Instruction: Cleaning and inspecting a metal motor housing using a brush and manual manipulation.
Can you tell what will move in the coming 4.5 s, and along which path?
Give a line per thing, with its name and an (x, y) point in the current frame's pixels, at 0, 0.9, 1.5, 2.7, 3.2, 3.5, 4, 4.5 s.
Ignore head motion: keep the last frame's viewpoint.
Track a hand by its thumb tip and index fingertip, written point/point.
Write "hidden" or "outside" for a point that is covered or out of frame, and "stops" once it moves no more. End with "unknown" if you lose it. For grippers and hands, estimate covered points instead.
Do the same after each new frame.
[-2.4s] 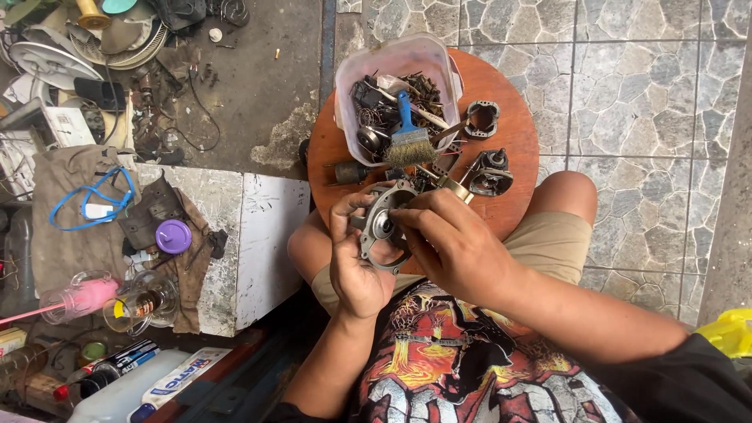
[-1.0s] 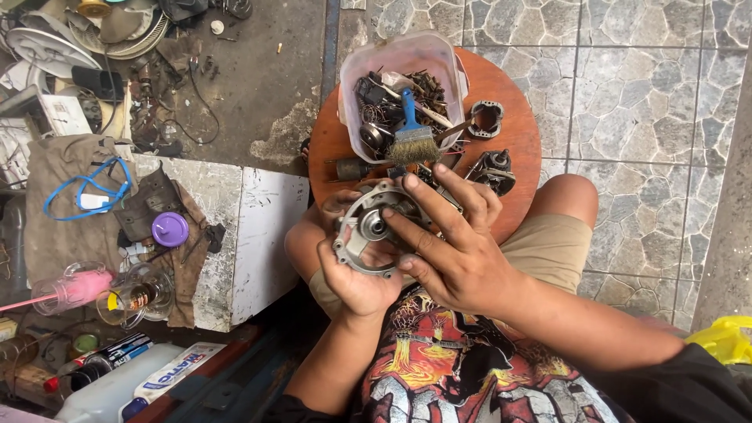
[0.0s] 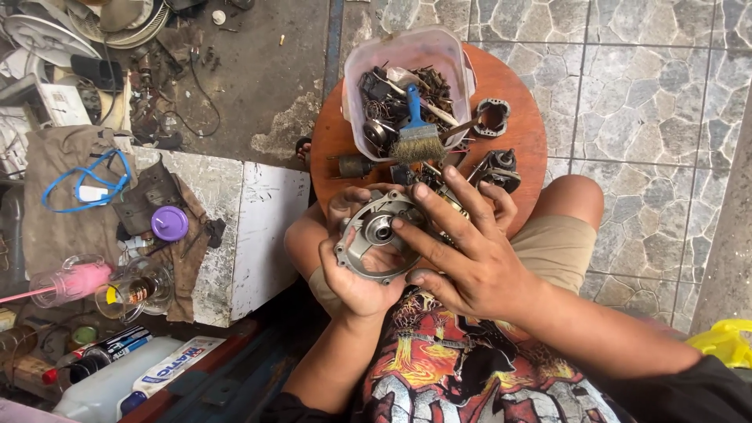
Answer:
round metal motor end cover: (381, 236) (385, 244) (386, 244) (401, 250) (396, 252) (389, 253) stops
left hand: (335, 230)/(367, 202) (348, 232)/(376, 209) (350, 235)/(377, 211) (364, 219)/(401, 187) (346, 203)/(412, 201) (351, 199)/(420, 203) (353, 199)/(415, 219) (358, 199)/(420, 201)
right hand: (416, 279)/(400, 227) (417, 282)/(401, 221) (413, 283)/(394, 235) (418, 295)/(397, 236) (422, 291)/(395, 236) (408, 315)/(386, 260) (409, 300)/(389, 248) (410, 315)/(390, 258)

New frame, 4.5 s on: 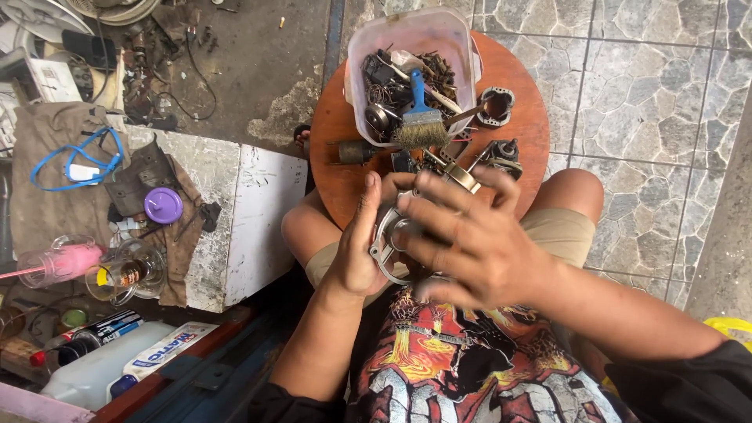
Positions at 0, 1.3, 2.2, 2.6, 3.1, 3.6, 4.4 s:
round metal motor end cover: (395, 239) (401, 226) (400, 225) (403, 224) (410, 216) (427, 223) (390, 199)
left hand: (367, 179)/(429, 185) (366, 188)/(425, 164) (367, 185)/(432, 167) (369, 187)/(426, 170) (371, 190)/(424, 172) (425, 229)/(418, 193) (373, 184)/(381, 180)
right hand: (417, 298)/(397, 240) (410, 278)/(399, 217) (410, 274)/(400, 229) (407, 274)/(402, 224) (440, 210)/(424, 193) (458, 207)/(445, 206) (463, 199)/(471, 185)

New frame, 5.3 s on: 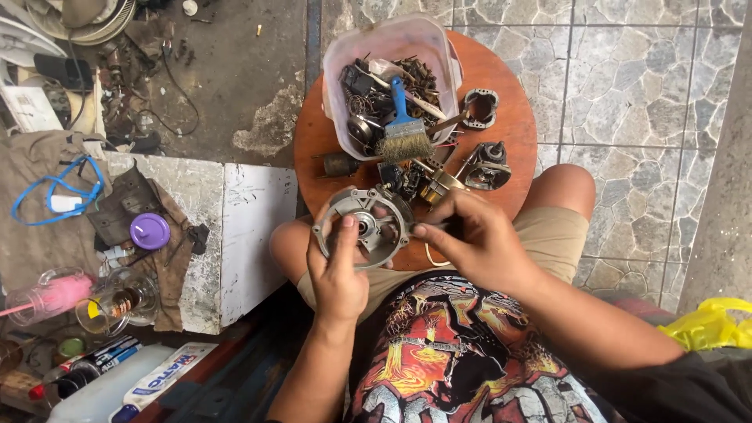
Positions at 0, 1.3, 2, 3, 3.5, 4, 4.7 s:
round metal motor end cover: (363, 227) (397, 209) (391, 206) stops
gray motor housing with shaft: (488, 162) (488, 162) (488, 162) (486, 164) (491, 165) (488, 163) (479, 203)
small gray sandpaper piece: (439, 228) hidden (450, 177) (402, 228) stops
silver slotted metal bracket: (483, 176) (467, 156) (440, 165) stops
left hand: (347, 219)/(338, 193) (393, 226)/(380, 199) (374, 213)/(365, 200) (393, 229)/(384, 227) (391, 231)/(382, 229) (395, 229)/(383, 227) (380, 216)/(377, 209)
right hand: (418, 232)/(427, 226) (480, 171)/(492, 148) (454, 194)/(450, 170) (499, 176)/(493, 161) (517, 166)/(500, 161) (474, 182)/(497, 159) (509, 174)/(464, 167)

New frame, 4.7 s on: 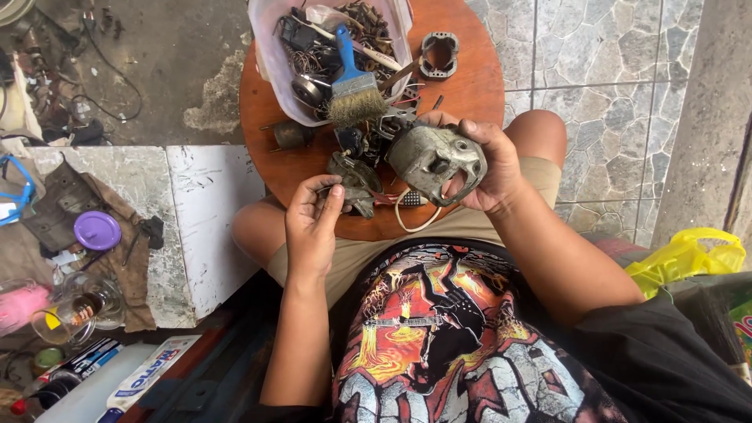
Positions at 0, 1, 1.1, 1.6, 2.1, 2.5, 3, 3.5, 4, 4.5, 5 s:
gray motor housing with shaft: (436, 162) (364, 184) (350, 188) (302, 224) (318, 226) (289, 230) (300, 226) (304, 218) (315, 210) (317, 206) (308, 209)
blue-handled paintbrush: (354, 82) (354, 82) (354, 82) (354, 82) (354, 82) (354, 82) (354, 82) (347, 75) (409, 123) (371, 205) (364, 206)
left hand: (336, 189)/(333, 180) (309, 188)/(338, 163) (300, 191)/(335, 160) (257, 211)/(316, 192) (277, 211)/(334, 200) (242, 222)/(302, 205) (258, 215)/(310, 201) (261, 202)/(312, 190) (275, 198)/(312, 175) (272, 186)/(299, 167) (257, 187)/(299, 167)
right hand: (467, 125)/(420, 123) (380, 230)/(391, 117) (357, 245)/(375, 137) (398, 161)/(391, 121) (432, 114)/(437, 112) (435, 98)/(432, 89) (390, 131)/(395, 116) (338, 75)/(338, 40) (379, 135)/(399, 107) (350, 215)/(337, 197) (348, 216)/(329, 197)

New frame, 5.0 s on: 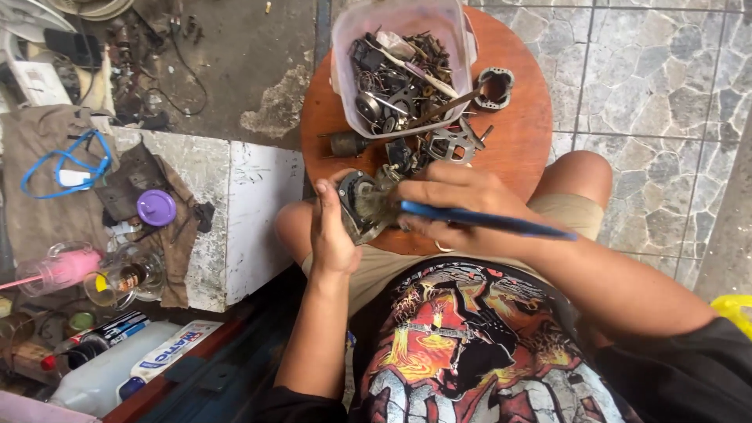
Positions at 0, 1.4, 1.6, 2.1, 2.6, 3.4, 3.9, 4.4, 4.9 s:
gray motor housing with shaft: (364, 206) (379, 205) (378, 210) (374, 202) (377, 207) (389, 205) (378, 207) (373, 210) (367, 218)
blue-handled paintbrush: (417, 209) (476, 174) (483, 156) (483, 196) (489, 170) (493, 143) (506, 151) (453, 197) (459, 180)
left hand: (321, 180)/(358, 169) (381, 217)/(370, 181) (390, 219)/(365, 185) (389, 205)/(379, 207) (381, 218)/(382, 214) (387, 209)/(393, 212) (403, 226)/(362, 181) (365, 187)/(375, 173) (349, 186)/(390, 195)
right hand: (404, 214)/(391, 195) (446, 180)/(443, 150) (455, 161)/(455, 129) (450, 200)/(446, 173) (454, 192)/(450, 159) (463, 149)/(456, 119) (456, 163)/(459, 123) (425, 203)/(416, 178) (431, 190)/(422, 158)

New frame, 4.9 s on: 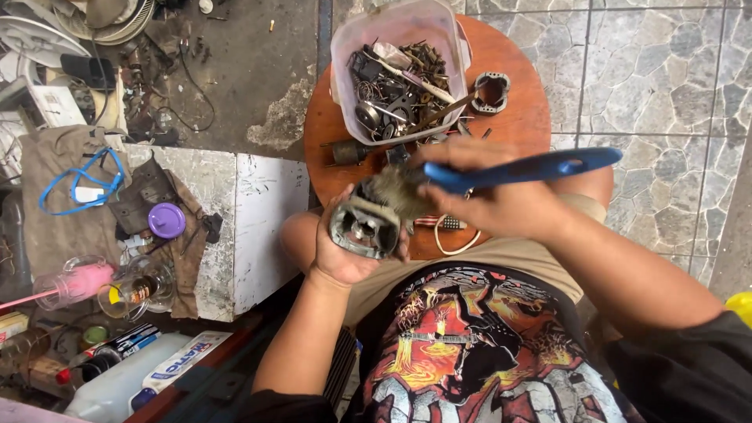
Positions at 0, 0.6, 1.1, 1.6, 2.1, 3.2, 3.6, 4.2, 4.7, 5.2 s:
gray motor housing with shaft: (365, 223) (386, 191) (379, 188) (379, 184) (376, 186) (379, 189) (385, 194) (372, 186) (375, 180) (371, 171)
blue-handled paintbrush: (449, 181) (446, 181) (436, 177) (448, 177) (447, 176) (450, 194) (478, 181) (460, 202) (446, 199) (418, 244)
left hand: (348, 193)/(387, 201) (348, 175)/(379, 167) (339, 179)/(361, 168) (339, 172)/(358, 160) (335, 179)/(353, 156) (339, 176)/(360, 159) (360, 196)/(367, 173) (374, 202)/(355, 165) (345, 187)/(361, 171) (340, 173)/(396, 173)
right hand: (422, 192)/(413, 161) (438, 186)/(423, 158) (426, 178)/(403, 153) (439, 183)/(422, 158) (424, 176)/(415, 149) (443, 202)/(426, 183) (449, 185)/(448, 153) (429, 211)/(426, 177) (426, 215)/(414, 192) (404, 252)/(384, 232)

